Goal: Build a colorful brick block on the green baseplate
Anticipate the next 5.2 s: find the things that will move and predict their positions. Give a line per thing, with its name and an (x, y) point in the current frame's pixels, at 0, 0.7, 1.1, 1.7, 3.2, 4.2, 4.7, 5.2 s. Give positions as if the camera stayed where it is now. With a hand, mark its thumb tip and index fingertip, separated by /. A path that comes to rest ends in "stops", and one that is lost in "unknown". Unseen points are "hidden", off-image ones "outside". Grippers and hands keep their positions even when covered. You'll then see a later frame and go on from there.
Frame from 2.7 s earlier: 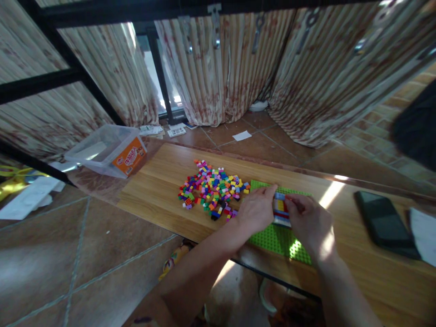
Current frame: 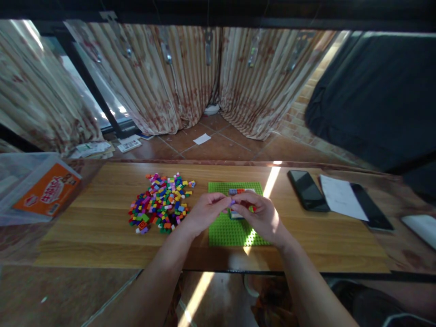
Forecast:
light purple brick: (232, 200) (255, 195) (253, 197) stops
left hand: (233, 200)/(230, 211) (230, 199)/(231, 197) (230, 201)/(232, 199) (230, 201)/(231, 199) (230, 202)/(232, 200) (230, 204)/(232, 201) (230, 203)/(232, 201) (227, 200)/(230, 198)
right hand: (234, 206)/(230, 203) (254, 196)/(253, 195) (254, 195)/(255, 195) (253, 195)/(254, 198) (252, 194)/(257, 199) (251, 193)/(253, 197) (251, 192)/(252, 198) (265, 182)/(260, 188)

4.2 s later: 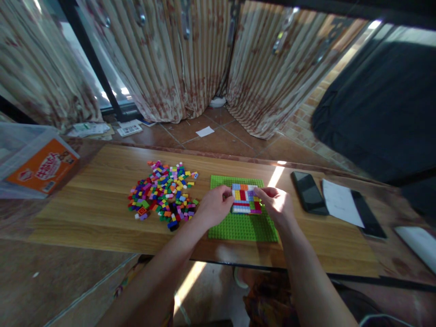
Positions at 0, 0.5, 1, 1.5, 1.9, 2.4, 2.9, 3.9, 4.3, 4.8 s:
left hand: (232, 198)/(234, 196) (232, 198)/(234, 196) (230, 194)/(233, 192) (168, 160)/(173, 162) (154, 164)/(159, 163) (160, 167)/(163, 166) (182, 174)/(185, 173) (236, 200)/(241, 191) (245, 202)/(247, 194) (245, 202)/(247, 193)
right hand: (255, 189)/(255, 194) (254, 189)/(254, 195) (271, 179)/(263, 185) (201, 216)/(196, 217) (192, 215)/(187, 212) (195, 209)/(193, 210) (194, 209)/(191, 208) (257, 193)/(253, 187) (256, 192)/(249, 186) (259, 190)/(257, 185)

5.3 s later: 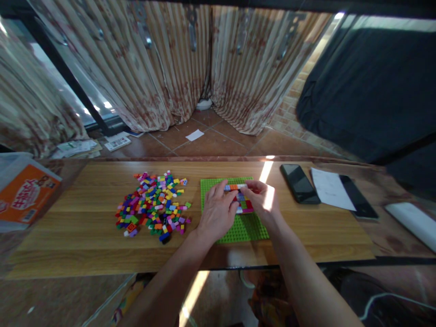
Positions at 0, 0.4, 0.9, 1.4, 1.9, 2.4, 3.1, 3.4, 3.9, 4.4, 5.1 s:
black brick: hidden hidden hidden hidden hidden (217, 190) (233, 191) (238, 191) (247, 190) (241, 191) (240, 191)
left hand: (236, 203)/(238, 193) (236, 203)/(238, 193) (182, 176)/(186, 171) (148, 175)/(153, 172) (146, 178)/(149, 173) (189, 188)/(194, 183) (232, 194)/(237, 190) (234, 194)/(239, 191) (228, 193)/(232, 191) (236, 199)/(239, 196) (236, 200)/(239, 196)
right hand: (241, 187)/(244, 183) (241, 187)/(244, 184) (220, 199)/(218, 198) (163, 247)/(165, 243) (163, 240)/(166, 238) (215, 195)/(219, 190) (237, 189)/(232, 192) (243, 193)/(239, 190) (251, 190)/(247, 190) (245, 193)/(244, 192) (242, 188)/(244, 184)

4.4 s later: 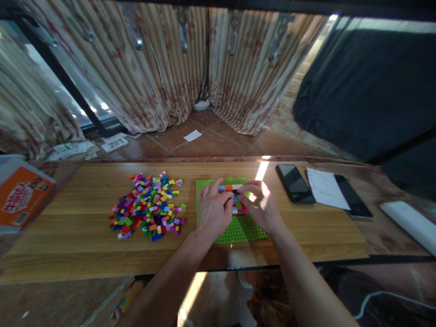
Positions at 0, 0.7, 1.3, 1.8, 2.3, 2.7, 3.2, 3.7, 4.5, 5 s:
small lavender brick: hidden hidden hidden hidden hidden (169, 216) (173, 211) (202, 197) (231, 193) (230, 193)
left hand: (231, 200)/(234, 197) (231, 201)/(234, 197) (218, 193)/(221, 188) (154, 175)/(158, 171) (140, 179)/(144, 175) (142, 181)/(146, 177) (163, 185)/(168, 179) (207, 200)/(211, 194) (231, 196)/(233, 188) (230, 195)/(229, 184)
right hand: (240, 194)/(239, 193) (236, 189)/(239, 185) (239, 187)/(241, 183) (186, 223)/(183, 223) (177, 225)/(174, 224) (177, 218)/(176, 219) (182, 211)/(180, 211) (206, 196)/(207, 198) (250, 185)/(247, 187) (242, 188)/(241, 187)

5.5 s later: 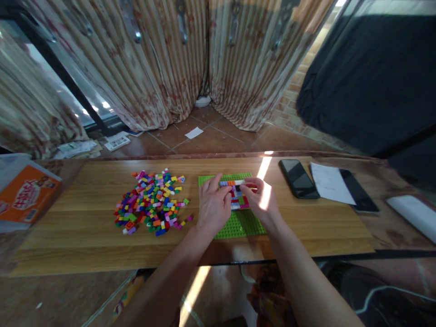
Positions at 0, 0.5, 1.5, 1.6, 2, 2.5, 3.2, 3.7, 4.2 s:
left hand: (228, 194)/(233, 190) (230, 196)/(235, 190) (231, 201)/(235, 187) (231, 201)/(234, 187) (221, 193)/(224, 183) (181, 176)/(183, 169) (143, 176)/(146, 169) (141, 178)/(145, 171) (146, 178)/(151, 173)
right hand: (241, 185)/(243, 180) (236, 186)/(241, 181) (234, 182)/(239, 180) (234, 182)/(239, 179) (233, 181)/(239, 179) (234, 186)/(237, 182) (165, 235)/(159, 233) (172, 228)/(170, 223) (173, 229)/(172, 224)

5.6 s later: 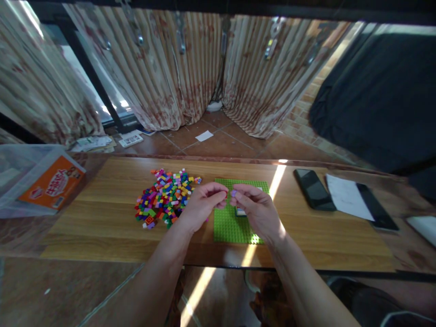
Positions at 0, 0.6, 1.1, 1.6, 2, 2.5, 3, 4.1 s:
small purple brick: (234, 193) (247, 190) (247, 193) (250, 193) (252, 194) (252, 194) (252, 194) hidden
left hand: (229, 193)/(230, 192) (243, 198)/(251, 195) (240, 201)/(246, 199) (242, 201)/(248, 198) (241, 201)/(249, 197) (241, 202)/(248, 196) (239, 195)/(244, 195) (242, 193)/(245, 186)
right hand: (237, 195)/(236, 188) (247, 190)/(246, 186) (249, 195)/(244, 190) (254, 197)/(250, 190) (257, 186)/(258, 183) (251, 188)/(254, 184) (255, 186)/(255, 184) (248, 188)/(254, 183)

